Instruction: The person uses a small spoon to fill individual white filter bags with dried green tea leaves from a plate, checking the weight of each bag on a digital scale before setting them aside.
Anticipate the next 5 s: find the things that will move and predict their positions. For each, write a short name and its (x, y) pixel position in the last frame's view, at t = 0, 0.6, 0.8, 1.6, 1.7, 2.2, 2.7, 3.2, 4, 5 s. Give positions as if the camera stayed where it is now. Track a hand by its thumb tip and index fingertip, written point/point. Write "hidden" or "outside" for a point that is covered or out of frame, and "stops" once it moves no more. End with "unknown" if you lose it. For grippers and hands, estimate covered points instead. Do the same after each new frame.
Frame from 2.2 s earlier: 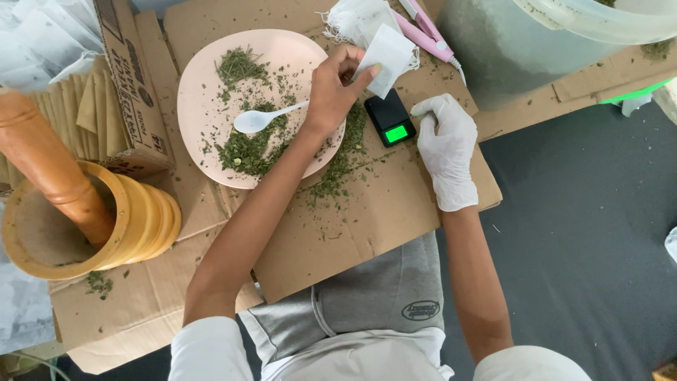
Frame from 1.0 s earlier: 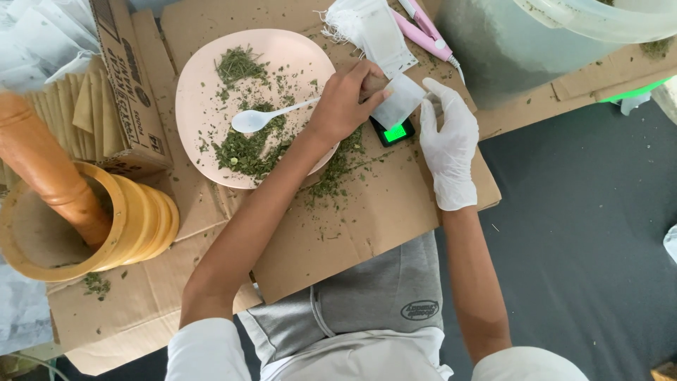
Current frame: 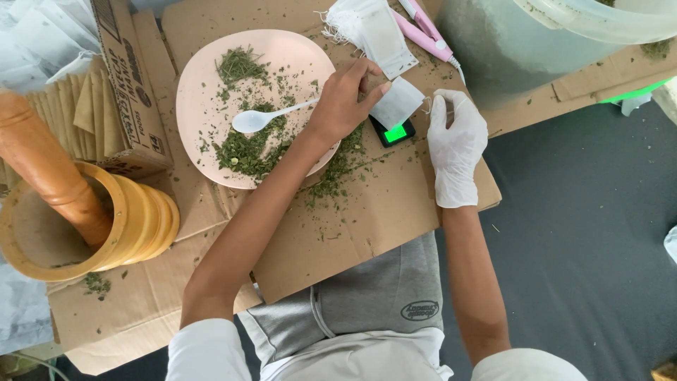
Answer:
white filter tea bag: (397, 103) (397, 103) (395, 103) (304, 85) (283, 82) (191, 68) (61, 35) (4, 31) (37, 24) (29, 39)
left hand: (388, 85)/(378, 80) (387, 85)/(377, 80) (385, 81)/(376, 73) (288, 91)/(296, 105) (266, 90)/(274, 106) (160, 79)/(152, 89) (47, 17)/(8, 35) outside (47, 43)/(36, 56) outside
right hand: (440, 99)/(434, 96) (435, 100)/(429, 103) (425, 97)/(425, 104) (326, 72)/(327, 73) (303, 83)/(301, 72) (213, 77)/(205, 73) (91, 30)/(88, 31) (30, 27)/(31, 26) (62, 25)/(67, 25) (51, 7)/(34, 6)

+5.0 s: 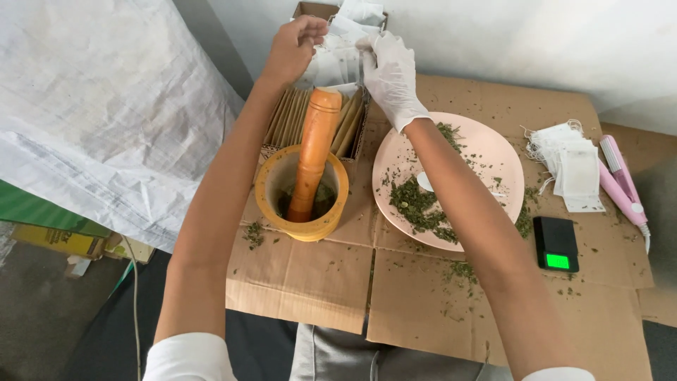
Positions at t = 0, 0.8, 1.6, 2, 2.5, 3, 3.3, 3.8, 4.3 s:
white filter tea bag: (581, 177) (581, 177) (581, 177) (590, 178) (631, 178) (559, 184) (503, 186) (486, 186) (489, 196)
right hand: (367, 53)/(358, 48) (443, 86)/(442, 87) (605, 183)/(598, 168) (590, 180)/(607, 184) (640, 192)/(641, 186) (569, 183)/(575, 182) (527, 195)/(558, 182) (493, 205)/(487, 194) (494, 201)/(491, 196)

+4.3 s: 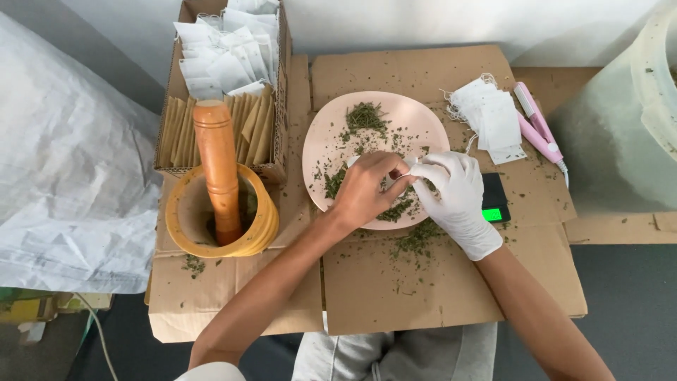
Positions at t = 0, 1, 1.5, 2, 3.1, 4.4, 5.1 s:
white filter tea bag: (409, 167) (404, 163) (401, 179) (402, 171) (391, 163) (381, 163) (362, 147)
left hand: (412, 176)/(407, 176) (407, 171)/(412, 171) (403, 156)/(412, 156) (403, 155)/(403, 161) (390, 178)/(392, 170) (388, 182)/(384, 147) (370, 156)/(364, 135)
right hand: (417, 171)/(411, 168) (415, 174)/(416, 180) (419, 175)/(416, 186) (416, 171)/(400, 167) (412, 180)/(398, 131) (394, 168)/(398, 173) (407, 162)/(398, 149)

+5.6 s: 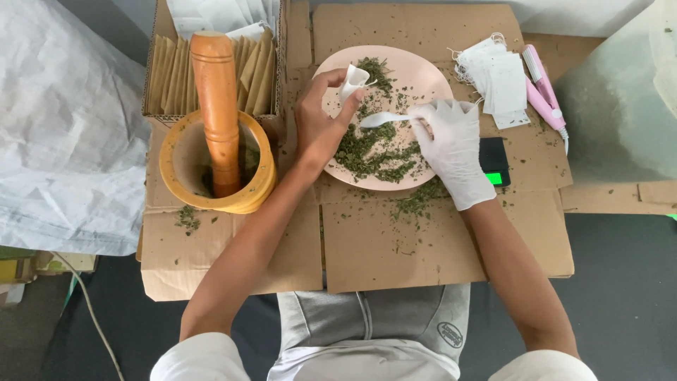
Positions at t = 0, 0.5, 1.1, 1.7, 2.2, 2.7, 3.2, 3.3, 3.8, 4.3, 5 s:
white filter tea bag: (353, 83) (353, 82) (354, 85) (353, 83) (346, 82) (350, 82) (356, 96) (357, 101) (362, 106) (366, 107) (370, 113)
small white plastic spoon: (394, 117) (390, 125) (430, 111) (380, 152) (370, 123) (390, 121) (410, 105) (420, 97) (408, 104) (401, 111) (397, 119)
left hand: (360, 93)/(348, 72) (361, 91)/(346, 73) (361, 92)/(346, 73) (360, 92)/(346, 75) (354, 87)/(340, 73) (359, 91)/(344, 74) (367, 108)/(355, 83) (368, 110)/(357, 85) (369, 116)/(361, 91) (373, 117)/(367, 95) (373, 118)/(367, 97)
right hand: (411, 119)/(414, 118) (412, 123)/(404, 120) (458, 112)/(439, 112) (397, 147)/(392, 152) (386, 110)/(379, 121) (411, 116)/(410, 115) (423, 108)/(428, 106) (433, 101)/(442, 96) (432, 97)/(431, 108) (411, 112)/(428, 117) (403, 123)/(405, 122)

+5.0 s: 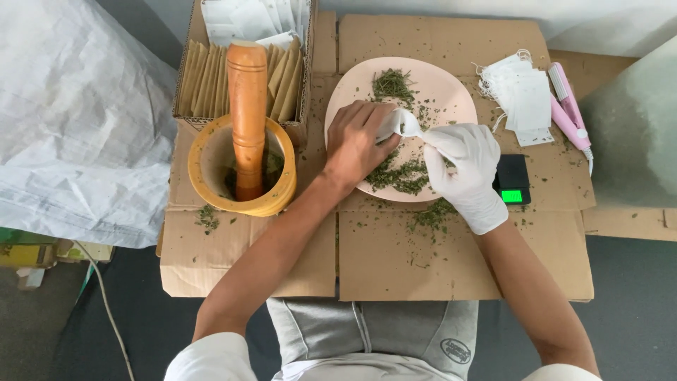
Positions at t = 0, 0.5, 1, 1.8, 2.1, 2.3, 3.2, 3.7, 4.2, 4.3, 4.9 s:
white filter tea bag: (391, 124) (366, 103) (360, 94) (363, 95) (361, 95) (361, 95) (364, 99) (389, 127) (387, 127) (382, 125) (356, 93)
small white plastic spoon: (420, 133) (420, 121) (392, 156) (429, 145) (410, 142) (412, 126) (412, 139) (459, 118) (426, 135) (433, 131) (403, 148)
left hand: (393, 129)/(389, 108) (376, 114)/(363, 92) (368, 104)/(354, 85) (370, 106)/(358, 84) (367, 105)/(356, 85) (365, 105)/(355, 85) (373, 106)/(361, 84) (397, 140)/(396, 110) (397, 139)/(396, 112) (391, 133)/(388, 105) (364, 101)/(349, 72)
right hand: (425, 136)/(428, 136) (438, 120)/(438, 118) (406, 148)/(399, 151) (445, 136)/(432, 142) (427, 135)/(416, 137) (433, 131)/(421, 126) (424, 128)/(416, 137) (488, 104)/(475, 110) (433, 138)/(434, 138) (441, 136)/(440, 137) (415, 143)/(408, 142)

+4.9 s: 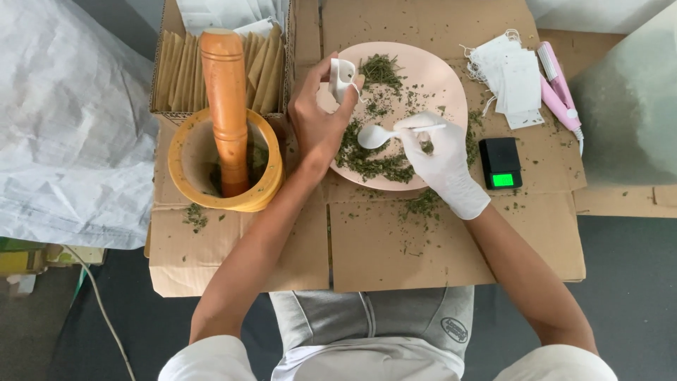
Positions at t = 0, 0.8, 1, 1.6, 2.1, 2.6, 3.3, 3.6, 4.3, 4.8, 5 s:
white filter tea bag: (342, 79) (342, 80) (341, 79) (342, 80) (342, 79) (350, 87) (367, 108) (369, 106) (343, 76) stops
small white plastic spoon: (392, 134) (399, 122) (397, 108) (411, 111) (409, 140) (409, 113) (429, 106) (417, 111) (386, 117) (385, 128) (388, 120)
left hand: (350, 87)/(333, 57) (352, 88)/(332, 57) (352, 87)/(331, 55) (352, 88)/(334, 57) (353, 88)/(334, 57) (363, 94)/(346, 64) (384, 124)/(378, 90) (379, 117)/(374, 84) (351, 85)/(337, 57) stops
right hand: (404, 129)/(397, 128) (413, 120)/(405, 115) (414, 115)/(409, 107) (428, 116)/(418, 110) (420, 129)/(413, 137) (425, 107)/(417, 111) (445, 107)/(437, 110) (427, 121)/(422, 123) (407, 122)/(403, 114) (414, 124)/(406, 122) (419, 119)/(411, 118)

